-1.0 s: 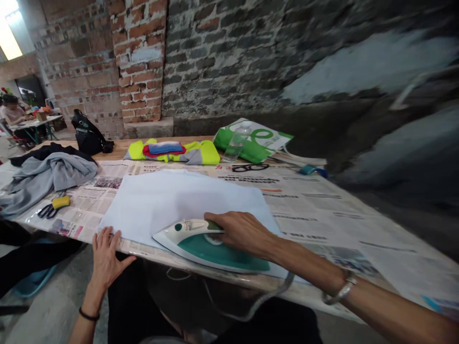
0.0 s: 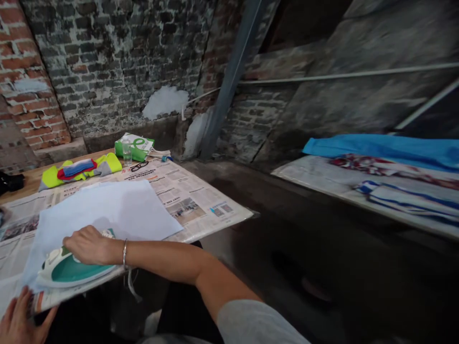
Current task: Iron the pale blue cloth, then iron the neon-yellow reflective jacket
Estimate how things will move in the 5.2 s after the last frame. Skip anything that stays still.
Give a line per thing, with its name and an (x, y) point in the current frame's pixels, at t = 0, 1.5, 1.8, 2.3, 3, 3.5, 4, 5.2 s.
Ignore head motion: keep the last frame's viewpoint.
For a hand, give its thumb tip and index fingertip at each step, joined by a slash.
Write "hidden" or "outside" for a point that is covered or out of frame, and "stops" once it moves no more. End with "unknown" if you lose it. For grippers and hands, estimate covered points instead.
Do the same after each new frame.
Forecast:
teal and white iron: (77, 268) (161, 228) (132, 233) (131, 233) (89, 240) (138, 206) (168, 205) (189, 218)
left hand: (47, 305)/(33, 287) (61, 272)/(60, 262) (62, 259)/(55, 250) (64, 236)/(66, 229) (59, 228)/(60, 221) (67, 230)/(60, 222) (67, 231)/(60, 223) (66, 230)/(57, 218)
right hand: (71, 247)/(70, 248) (163, 213)/(156, 211) (132, 220)/(125, 216) (117, 228)/(128, 223) (71, 221)/(74, 227) (127, 185)/(129, 194) (154, 182)/(161, 188) (173, 194)/(181, 202)

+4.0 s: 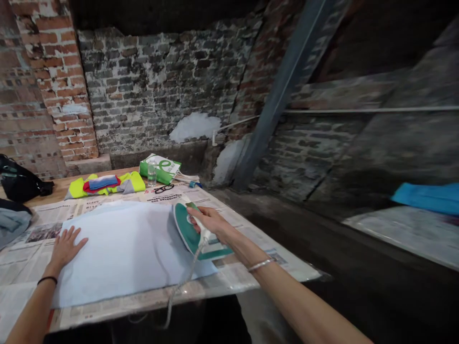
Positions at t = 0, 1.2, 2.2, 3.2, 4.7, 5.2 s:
teal and white iron: (199, 234) (227, 256) (177, 225) (210, 246) (128, 230) (125, 230)
left hand: (84, 238)/(79, 228) (84, 237)/(78, 224) (160, 269)/(152, 248) (163, 272)/(151, 250) (126, 265)/(116, 248) (124, 267)/(113, 249)
right hand: (184, 205)/(192, 213) (207, 223)/(217, 233) (167, 200)/(171, 209) (191, 218)/(200, 227) (114, 210)/(121, 217) (110, 211)/(117, 217)

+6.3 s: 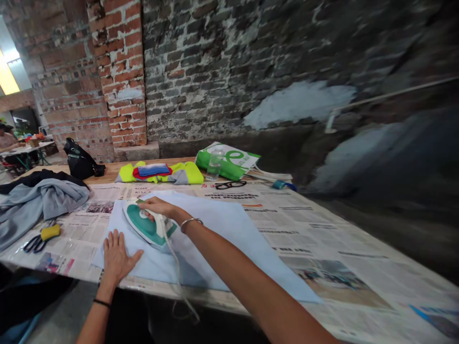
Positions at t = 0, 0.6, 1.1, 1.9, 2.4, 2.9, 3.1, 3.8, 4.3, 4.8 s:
teal and white iron: (148, 224) (140, 222) (161, 225) (290, 233) (269, 263) (350, 287) (277, 254) (235, 226) (237, 225) (239, 224)
left hand: (138, 251)/(120, 233) (138, 249)/(114, 233) (134, 246)/(112, 230) (133, 242)/(118, 225) (154, 225)/(147, 213) (163, 223)/(159, 214) (186, 218)/(185, 209) (188, 210)/(182, 202) (188, 209)/(173, 196) (182, 198)/(179, 193)
right hand: (133, 206)/(143, 213) (128, 205)/(133, 211) (147, 204)/(155, 213) (259, 202)/(275, 215) (249, 235)/(259, 247) (313, 233)/(334, 256) (256, 218)/(269, 234) (220, 199)/(230, 209) (222, 196)/(229, 207) (224, 198)/(230, 207)

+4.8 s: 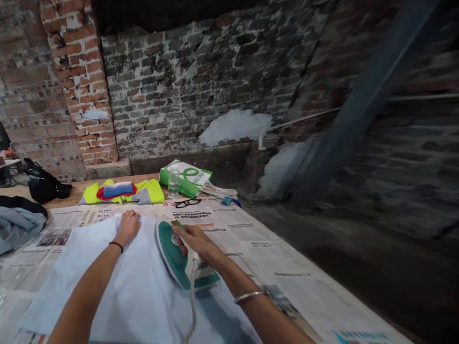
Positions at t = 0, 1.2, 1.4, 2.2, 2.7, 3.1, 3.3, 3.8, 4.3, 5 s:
teal and white iron: (184, 256) (187, 278) (190, 282) (185, 283) (187, 279) (188, 277) (189, 274) (232, 255) (211, 294) outside
left hand: (143, 224)/(140, 218) (144, 231)/(145, 227) (139, 234)/(139, 225) (141, 238)/(143, 229) (157, 232)/(157, 225) (156, 298)/(160, 273) (164, 320)/(166, 287) (158, 316)/(161, 286) (158, 318)/(153, 287) (82, 321)/(81, 299)
right hand: (172, 227)/(177, 237) (171, 248)/(185, 265) (172, 251)/(186, 267) (169, 251)/(183, 266) (170, 246)/(180, 262) (170, 243)/(178, 256) (174, 239)/(181, 252) (209, 218)/(222, 232) (193, 253)/(208, 272) (226, 299)/(257, 332)

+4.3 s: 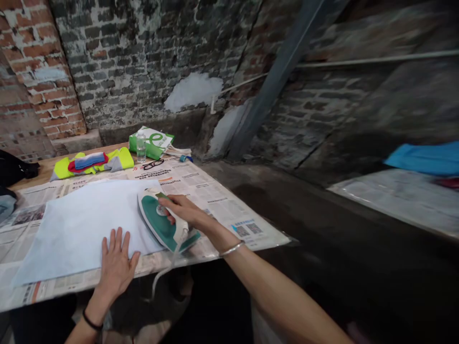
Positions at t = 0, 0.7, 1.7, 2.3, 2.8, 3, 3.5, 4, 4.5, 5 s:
teal and white iron: (166, 222) (182, 245) (89, 267) (69, 253) (71, 250) (81, 239) (71, 240) (101, 227) (164, 210) (108, 212)
left hand: (134, 250)/(128, 233) (74, 270)/(69, 256) (61, 293)/(65, 282) (60, 290)/(65, 282) (48, 272)/(45, 267) (49, 272)/(45, 269) (54, 246)/(52, 239) (67, 246)/(56, 235) (64, 238)/(55, 227) (80, 208)/(76, 201)
right hand: (154, 198)/(165, 208) (174, 219)/(191, 233) (90, 255)/(95, 250) (68, 242)/(73, 234) (68, 239)/(73, 230) (73, 224)/(81, 218) (61, 229)/(70, 223) (92, 211)/(97, 208) (154, 191)/(159, 192) (96, 200)/(103, 196)

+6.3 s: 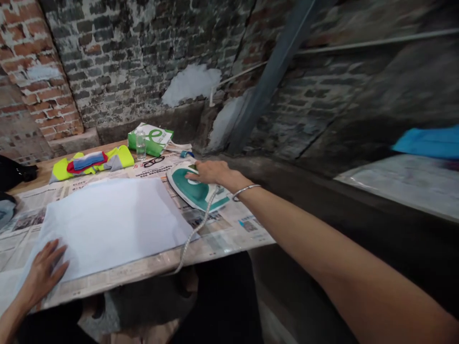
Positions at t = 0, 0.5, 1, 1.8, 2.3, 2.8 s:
teal and white iron: (197, 187) (198, 192) (200, 196) stops
left hand: (65, 264)/(66, 249) (47, 285)/(52, 269) (38, 287)/(46, 272) (28, 282)/(31, 274) (37, 263)/(30, 263) (38, 263)/(36, 266)
right hand: (186, 176)/(197, 169) (204, 182)/(201, 173) (191, 211)/(181, 202) (191, 228)/(182, 220) (182, 223)/(185, 217) (182, 224)/(185, 217)

